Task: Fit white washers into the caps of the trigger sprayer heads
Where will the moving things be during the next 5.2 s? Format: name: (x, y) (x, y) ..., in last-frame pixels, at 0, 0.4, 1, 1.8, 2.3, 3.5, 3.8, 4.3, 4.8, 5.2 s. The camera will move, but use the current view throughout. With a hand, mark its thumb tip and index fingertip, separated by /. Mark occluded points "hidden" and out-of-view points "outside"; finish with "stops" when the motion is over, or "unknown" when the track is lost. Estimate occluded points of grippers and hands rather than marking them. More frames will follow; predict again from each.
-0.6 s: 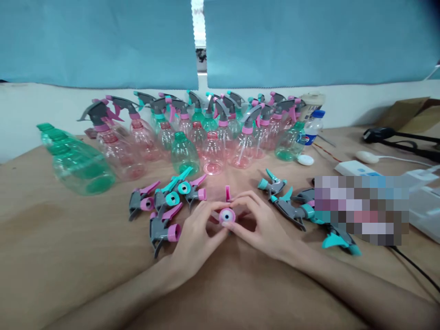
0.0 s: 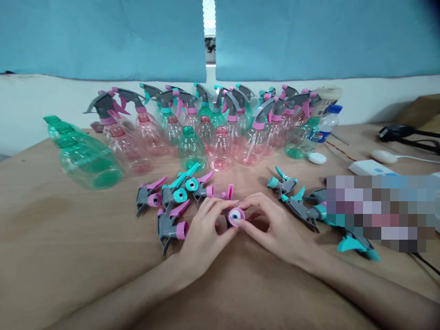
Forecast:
white washer: (236, 216) (236, 217) (236, 216) (232, 211) (230, 209) (234, 217) (237, 219) (241, 223) stops
left hand: (238, 222)/(240, 209) (235, 223)/(240, 211) (235, 225)/(243, 205) (228, 220)/(233, 204) (231, 216)/(233, 207) (232, 224)/(237, 214) (234, 226)/(239, 216) (238, 229)/(243, 220) (236, 227)/(241, 218) (239, 226)/(240, 217)
right hand: (240, 223)/(240, 214) (242, 224)/(238, 215) (240, 225)/(236, 214) (236, 223)/(231, 215) (235, 233)/(231, 211) (238, 233)/(234, 216) (239, 233)/(237, 219) (239, 234)/(243, 225) (238, 233)/(240, 228) (240, 230)/(241, 228)

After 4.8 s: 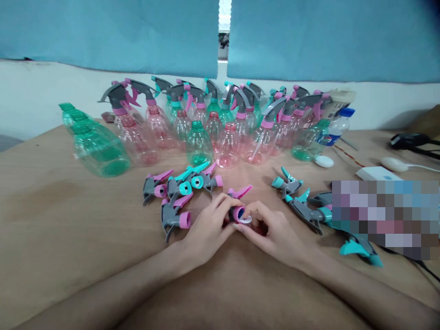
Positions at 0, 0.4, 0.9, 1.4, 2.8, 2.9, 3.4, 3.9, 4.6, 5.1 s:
right hand: (241, 228)/(243, 223) (243, 224)/(244, 223) (246, 217)/(245, 221) (251, 216)/(240, 217) (251, 221)/(246, 215) (252, 222)/(244, 215) (251, 222)/(245, 218) (247, 220)/(243, 216) (245, 215)/(245, 218) (246, 221)/(243, 218)

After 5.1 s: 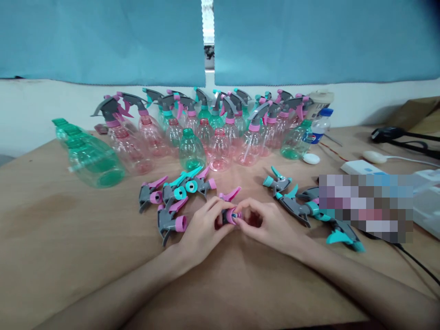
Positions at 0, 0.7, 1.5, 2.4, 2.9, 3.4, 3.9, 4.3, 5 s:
pink and grey trigger sprayer head: (229, 213) (233, 213) (160, 203) stops
teal and grey trigger sprayer head: (279, 183) (279, 183) (279, 183) (282, 181) (246, 185) (234, 206) (228, 203) stops
white washer: (235, 215) (236, 218) (161, 203) stops
white washer: hidden hidden hidden hidden (243, 184) (234, 212) (232, 205) stops
left hand: (233, 220)/(237, 212) (238, 224)/(241, 216) (167, 209)/(172, 194) (275, 194)/(284, 178) (244, 190)/(249, 180) (226, 218)/(243, 209) (234, 213)/(236, 199) (234, 213)/(234, 201) (237, 216)/(238, 202)
right hand: (238, 221)/(236, 218) (240, 212)/(245, 213) (231, 227)/(231, 225) (232, 231)/(234, 234) (237, 219)/(237, 222) (247, 199)/(242, 199) (247, 203)/(238, 204) (241, 211)/(234, 207) (242, 206)/(231, 206)

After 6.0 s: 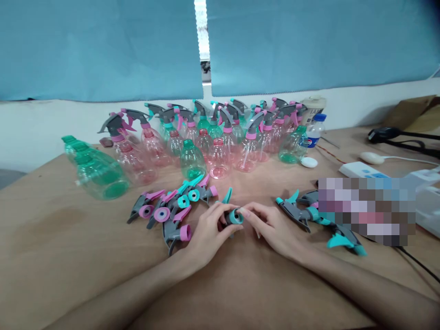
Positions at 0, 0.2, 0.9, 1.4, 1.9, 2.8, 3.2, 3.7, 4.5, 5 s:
teal and grey trigger sprayer head: (231, 214) (232, 213) (232, 215) (232, 215) (233, 215) (234, 221) (235, 222) (238, 226) (231, 211) (236, 210)
white washer: (238, 215) (239, 215) (238, 217) (236, 217) (237, 218) (241, 223) (242, 224) (243, 217) (245, 207) (256, 194)
left hand: (240, 226)/(239, 214) (241, 227)/(240, 214) (240, 228)/(240, 215) (241, 228)/(240, 216) (241, 228)/(239, 216) (240, 234)/(243, 224) (242, 235)/(240, 230) (245, 238)/(241, 232) (237, 220)/(234, 209) (241, 218)/(242, 208)
right hand: (243, 212)/(239, 222) (243, 213)/(240, 223) (241, 215)/(240, 225) (242, 216)/(240, 224) (244, 210)/(239, 221) (241, 214)/(244, 226) (242, 215)/(246, 232) (240, 217)/(251, 236) (245, 206)/(251, 215) (253, 195)/(264, 196)

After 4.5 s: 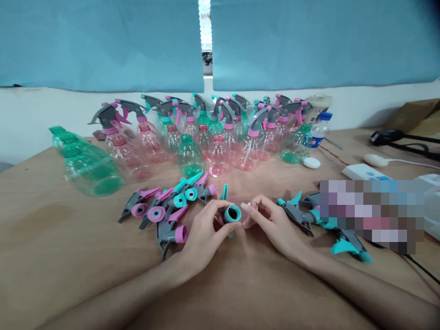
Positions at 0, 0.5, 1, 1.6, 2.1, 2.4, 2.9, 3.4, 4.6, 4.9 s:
teal and grey trigger sprayer head: (230, 213) (236, 211) (239, 219) (239, 216) stops
white washer: (245, 208) (257, 195) (242, 222) (242, 217) stops
left hand: (237, 222)/(234, 211) (240, 221)/(242, 209) (246, 231)/(249, 222) (244, 228)/(246, 214) (241, 229)/(248, 214) (238, 228)/(246, 213) (236, 228)/(246, 213) (239, 228)/(247, 217) stops
right hand: (246, 207)/(251, 217) (255, 196)/(265, 197) (241, 223)/(238, 226) (251, 215)/(249, 209) (252, 225)/(243, 212) (252, 226)/(240, 211) (252, 224)/(242, 210) (248, 229)/(255, 225) (241, 230)/(243, 226) (240, 228)/(242, 224)

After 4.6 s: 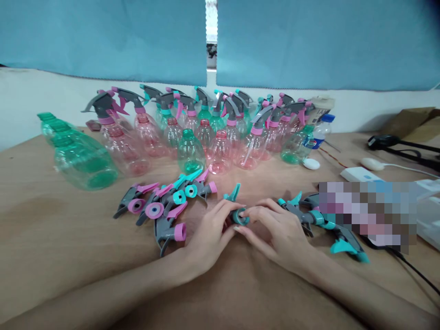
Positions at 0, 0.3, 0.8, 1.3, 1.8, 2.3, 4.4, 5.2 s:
teal and grey trigger sprayer head: (237, 214) (239, 214) (239, 212) (236, 211) (236, 210) (238, 213) hidden (138, 238)
bunch of grey, teal and pink sprayer heads: (321, 219) (321, 219) (321, 219) (321, 219) (321, 219) (321, 219) (346, 226) (262, 206)
left hand: (239, 225)/(247, 213) (243, 225)/(248, 214) (246, 222)/(248, 213) (241, 223)/(246, 212) (241, 221)/(244, 210) (243, 222)/(246, 213) (353, 247)/(351, 207) (271, 220)/(277, 197)
right hand: (243, 229)/(245, 225) (242, 227)/(244, 223) (245, 223)/(245, 216) (245, 225)/(240, 225) (245, 224)/(243, 219) (243, 223)/(238, 215) (240, 214)/(238, 204) (245, 253)/(233, 252)

